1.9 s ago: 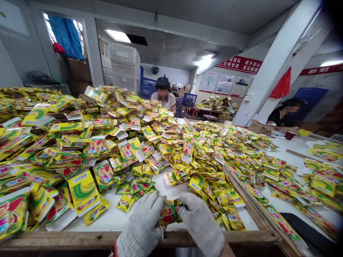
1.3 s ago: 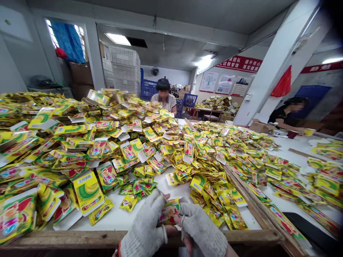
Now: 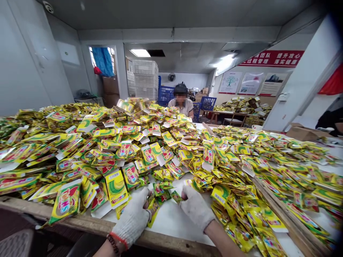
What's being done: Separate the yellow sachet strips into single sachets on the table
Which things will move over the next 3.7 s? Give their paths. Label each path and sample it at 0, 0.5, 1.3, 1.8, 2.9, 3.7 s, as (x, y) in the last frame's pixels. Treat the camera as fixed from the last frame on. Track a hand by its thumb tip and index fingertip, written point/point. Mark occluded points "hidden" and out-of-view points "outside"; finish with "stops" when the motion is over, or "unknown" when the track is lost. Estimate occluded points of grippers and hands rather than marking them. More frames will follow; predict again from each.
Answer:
yellow snack box: (116, 188) (116, 188) (112, 180) (145, 204) (179, 212) (250, 168)
bunch of yellow and green sachets: hidden (176, 213) (188, 207) (187, 205) (189, 210) hidden
left hand: (148, 210)/(151, 194) (175, 204)/(176, 203) (130, 196)/(142, 187) (164, 210)/(175, 204) (175, 218)/(182, 197) (164, 186)/(163, 186)
right hand: (181, 203)/(182, 200) (179, 212)/(181, 215) (182, 205)/(181, 209) (186, 208)/(184, 196) (188, 214)/(184, 207) (242, 187)/(233, 183)

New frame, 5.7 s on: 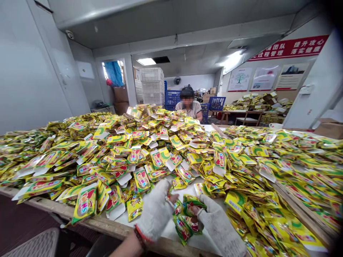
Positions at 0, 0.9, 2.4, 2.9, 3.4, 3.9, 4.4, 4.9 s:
yellow snack box: (141, 179) (164, 184) (203, 223) (197, 207) outside hidden hidden hidden
bunch of yellow and green sachets: hidden hidden hidden hidden hidden hidden (215, 220) (211, 208)
left hand: (174, 192)/(171, 187) (166, 190)/(161, 174) unknown

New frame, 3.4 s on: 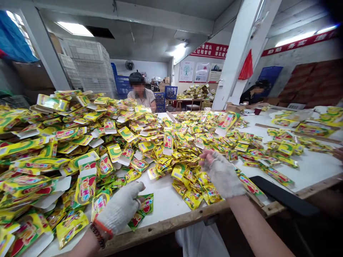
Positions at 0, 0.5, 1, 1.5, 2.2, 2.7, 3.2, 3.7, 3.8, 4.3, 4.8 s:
bunch of yellow and green sachets: hidden hidden (158, 197) (154, 188) (162, 194) (162, 185) (161, 193) (160, 192) (159, 195) (157, 202) hidden
yellow snack box: (86, 186) (86, 186) (86, 186) (86, 186) (63, 188) (141, 208) (147, 206) (150, 204) (149, 206) (148, 209) (143, 206)
left hand: (140, 196)/(145, 189) (149, 186)/(146, 181) (155, 195)/(149, 192) (151, 190)/(142, 191) (92, 186)/(79, 177) (139, 218)/(140, 193) (141, 218)/(148, 190) (144, 215)/(147, 191) (143, 216)/(148, 192) (141, 223)/(150, 195) (151, 207)/(141, 190)
right hand: (206, 155)/(203, 154) (192, 174)/(189, 175) (162, 196)/(163, 201) (161, 186)/(162, 190) (159, 189)/(161, 191) (159, 185)/(161, 181) (161, 193)/(164, 198) (164, 188)/(167, 198) (163, 194)/(168, 204) (160, 209)/(157, 215) (157, 203)/(156, 214)

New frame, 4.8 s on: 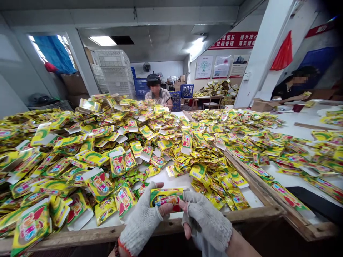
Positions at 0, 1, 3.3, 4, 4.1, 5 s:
yellow snack box: (167, 199) (288, 139) hidden hidden hidden hidden
yellow snack box: (117, 163) (117, 163) hidden (161, 199) (161, 196) (170, 196)
right hand: (179, 200)/(177, 210) (224, 182)/(220, 173) (175, 192)/(175, 188) (183, 190)/(184, 191) (179, 188)/(181, 189) (173, 198)/(170, 204)

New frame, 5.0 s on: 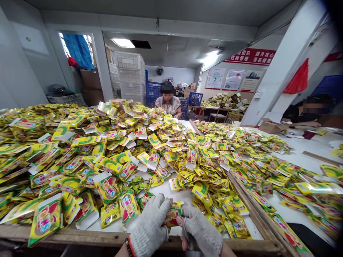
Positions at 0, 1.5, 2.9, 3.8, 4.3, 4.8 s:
yellow snack box: (129, 207) (129, 207) (164, 214) (172, 211) (233, 163) hidden
left hand: (163, 228)/(171, 201) (177, 202)/(172, 211) (156, 225)/(164, 204) (163, 223)/(170, 203) (139, 202)/(140, 192) (164, 201)/(160, 205)
right hand: (177, 217)/(173, 221) (190, 213)/(189, 213) (182, 210)/(181, 210) (176, 210)/(174, 213) (239, 177)/(232, 175) (214, 223)/(213, 220)

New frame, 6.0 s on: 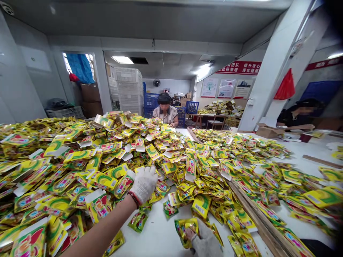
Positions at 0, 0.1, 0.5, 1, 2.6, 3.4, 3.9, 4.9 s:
bunch of yellow and green sachets: (186, 230) (191, 226) (193, 225) (189, 226) hidden hidden hidden hidden
yellow snack box: hidden (161, 179) (167, 211) (173, 230) (176, 236) hidden hidden hidden
left hand: (156, 183)/(160, 179) (163, 199)/(165, 194) (156, 222)/(170, 201) (168, 242)/(169, 215) (180, 239)/(174, 232) (156, 198)/(158, 198) (151, 207)/(148, 203) (146, 192)/(143, 178)
right hand: (188, 225)/(189, 227) (191, 222)/(190, 224) (194, 218)/(191, 215) (188, 220)/(188, 213) (181, 236)/(184, 244) unknown

